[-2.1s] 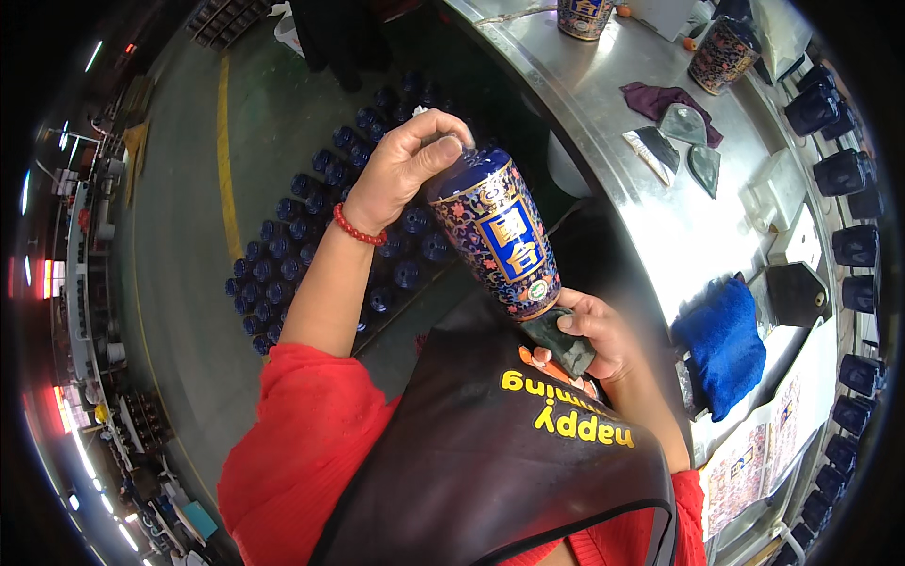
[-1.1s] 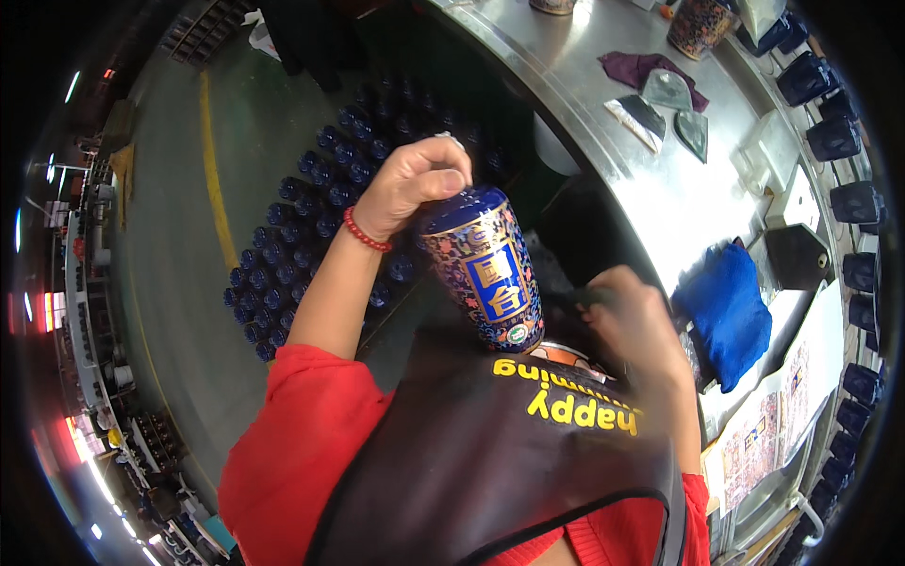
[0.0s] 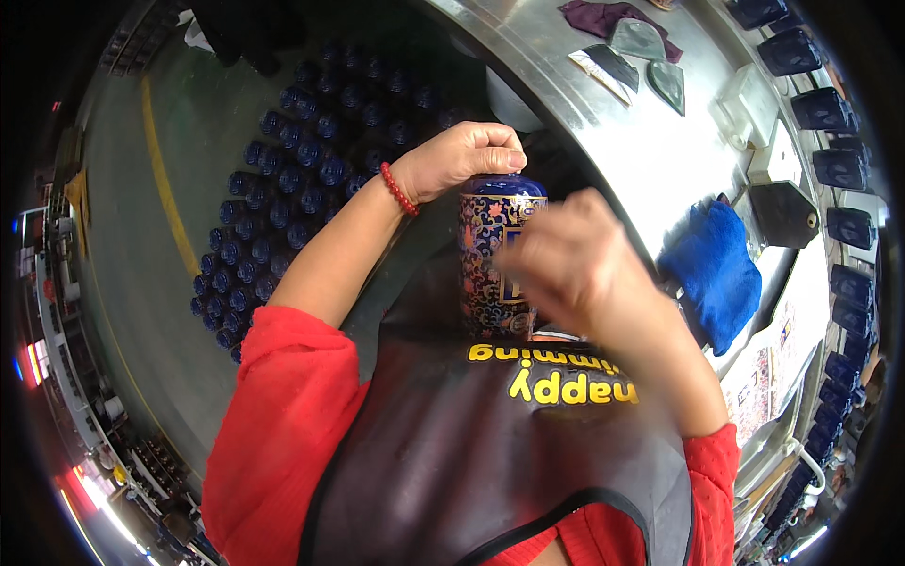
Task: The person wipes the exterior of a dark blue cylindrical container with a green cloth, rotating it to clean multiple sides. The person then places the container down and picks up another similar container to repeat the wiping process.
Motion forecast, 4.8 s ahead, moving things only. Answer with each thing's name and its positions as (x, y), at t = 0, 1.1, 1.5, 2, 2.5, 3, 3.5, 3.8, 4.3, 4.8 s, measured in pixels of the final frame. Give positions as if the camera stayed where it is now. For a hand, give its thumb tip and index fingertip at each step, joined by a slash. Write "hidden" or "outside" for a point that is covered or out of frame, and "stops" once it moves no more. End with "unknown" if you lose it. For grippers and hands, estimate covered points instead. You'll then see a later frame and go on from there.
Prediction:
dark blue patterned bottle: (501, 255) (473, 255) (470, 256) (477, 256) (469, 250) (465, 252) (469, 252) (482, 249) (492, 246) (494, 246)
dark green wiping pad: hidden (540, 232) (516, 276) (515, 278) (559, 290) (529, 320) (534, 343) (533, 334) (532, 329) hidden
left hand: (523, 162)/(512, 172) (461, 160)/(465, 173) (456, 155)/(459, 169) (471, 156)/(468, 172) (456, 156)/(461, 170) (451, 162)/(456, 175) (455, 158)/(456, 170) (470, 157)/(464, 169) (487, 156)/(479, 171) (479, 151)/(484, 165)
right hand: (518, 297)/(514, 289) (539, 245)/(547, 227) (539, 296)/(533, 280) (539, 302)/(525, 282) (555, 299)/(552, 279) (548, 340)/(539, 318) (548, 346)/(538, 332) (556, 350)/(545, 331) (559, 357)/(545, 335) (564, 319)/(561, 261)

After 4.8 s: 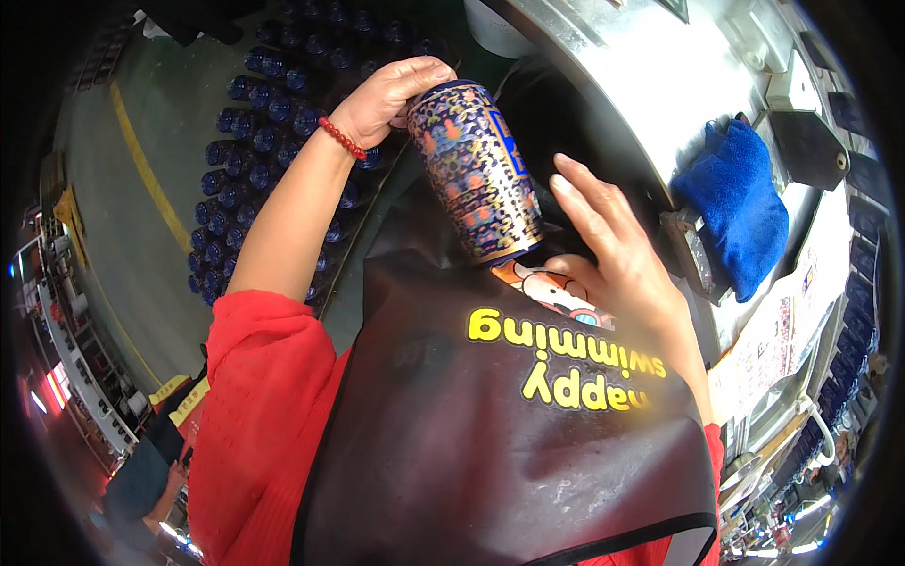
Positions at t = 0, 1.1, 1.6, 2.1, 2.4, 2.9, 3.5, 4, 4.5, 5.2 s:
dark blue patterned bottle: (475, 174) (481, 160) (481, 159) (467, 162) (469, 163) (475, 116) (280, 33) (245, 32) (288, 61) (320, 99)
dark green wiping pad: hidden hidden (542, 260) (557, 234) (565, 220) (576, 199) (479, 124) hidden hidden hidden
small white wad of cloth: hidden hidden hidden hidden hidden hidden (201, 8) (234, 48) (247, 63) (303, 99)
left hand: (445, 69)/(455, 85) (456, 59)/(459, 78) (455, 71)/(461, 80) (427, 81)/(429, 93) (417, 85)/(421, 94) (389, 61)/(378, 60) (272, 3)/(243, 4) (223, 7)/(209, 17) (278, 52)/(266, 54) (326, 91)/(315, 95)
right hand: (561, 254)/(551, 185) (525, 241)/(532, 151) (564, 264)/(561, 248) (592, 259)/(568, 253) (546, 249)/(523, 230) (591, 215)/(556, 160) (486, 110)/(459, 80) outside (545, 21)/outside (550, 22)/outside

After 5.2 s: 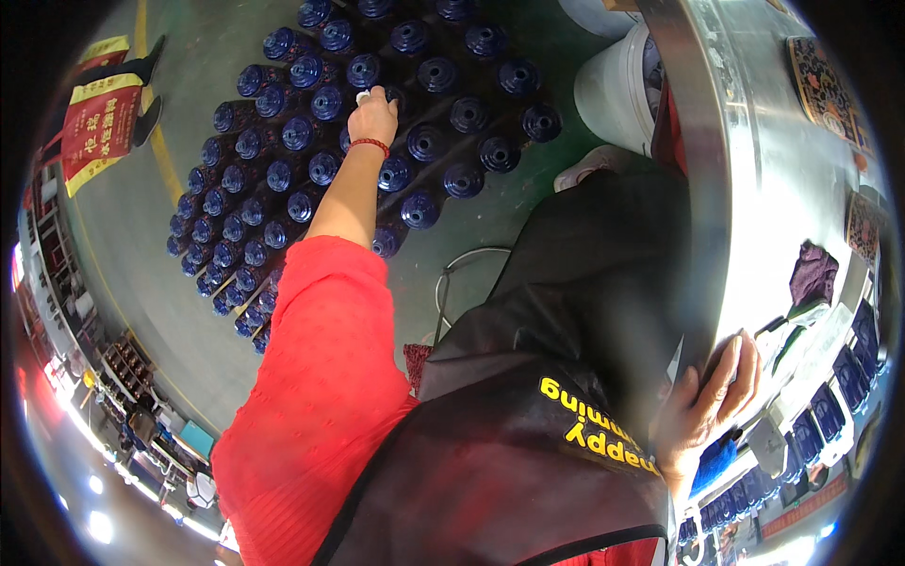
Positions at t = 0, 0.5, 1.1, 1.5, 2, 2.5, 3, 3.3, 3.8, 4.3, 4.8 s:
dark blue patterned bottle: hidden hidden (440, 92) (440, 90) (439, 87) (426, 89) (437, 111) (528, 348) (598, 449) (620, 491) (588, 472)
dark green wiping pad: hidden hidden hidden hidden hidden hidden hidden (585, 345) (584, 402) (616, 452) (607, 468)
small white wad of cloth: (363, 98) (393, 84) (426, 71) (425, 70) (423, 68) (411, 63) (376, 68) (387, 272) outside hidden hidden
left hand: (396, 101)/(379, 98) (405, 108)/(387, 88) (446, 82)/(439, 64) (443, 80)/(436, 71) (443, 76)/(436, 69) (438, 71)/(428, 68) (439, 101)/(416, 86) (527, 320)/(494, 310) outside outside (459, 545)/(518, 476)
right hand: (703, 369)/(735, 333) (684, 364)/(716, 332) (670, 342)/(704, 310) (668, 345)/(703, 316) (671, 350)/(709, 315) (675, 336)/(712, 300) (640, 369)/(681, 354) (590, 340)/(601, 286) (597, 402)/(590, 367) (614, 462)/(633, 411) (602, 475)/(623, 434)

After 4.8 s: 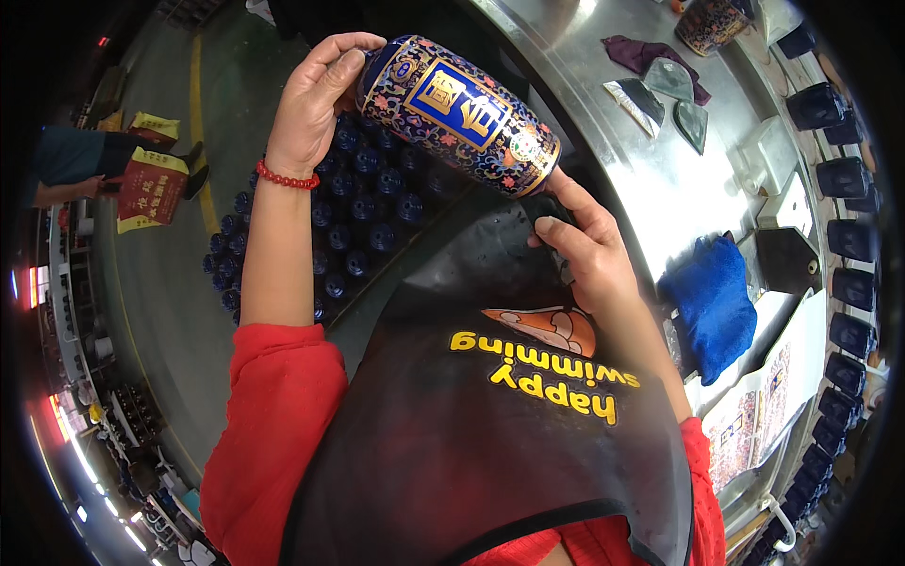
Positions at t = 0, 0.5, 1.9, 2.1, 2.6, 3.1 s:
dark blue patterned bottle: (460, 116) (466, 140) (453, 159) (447, 160) (465, 158) (465, 161)
dark green wiping pad: (549, 229) (548, 239) (547, 254) (546, 260) (562, 266) (555, 267)
left hand: (355, 50)/(379, 42) (373, 78)/(392, 70) (345, 95)/(365, 83) (342, 96)/(361, 90) (387, 102)/(403, 86) (394, 78)/(396, 80)
right hand: (541, 228)/(529, 166) (545, 250)/(531, 187) (539, 265)/(524, 193) (544, 262)/(519, 196) (564, 244)/(533, 193) (560, 253)/(527, 198)

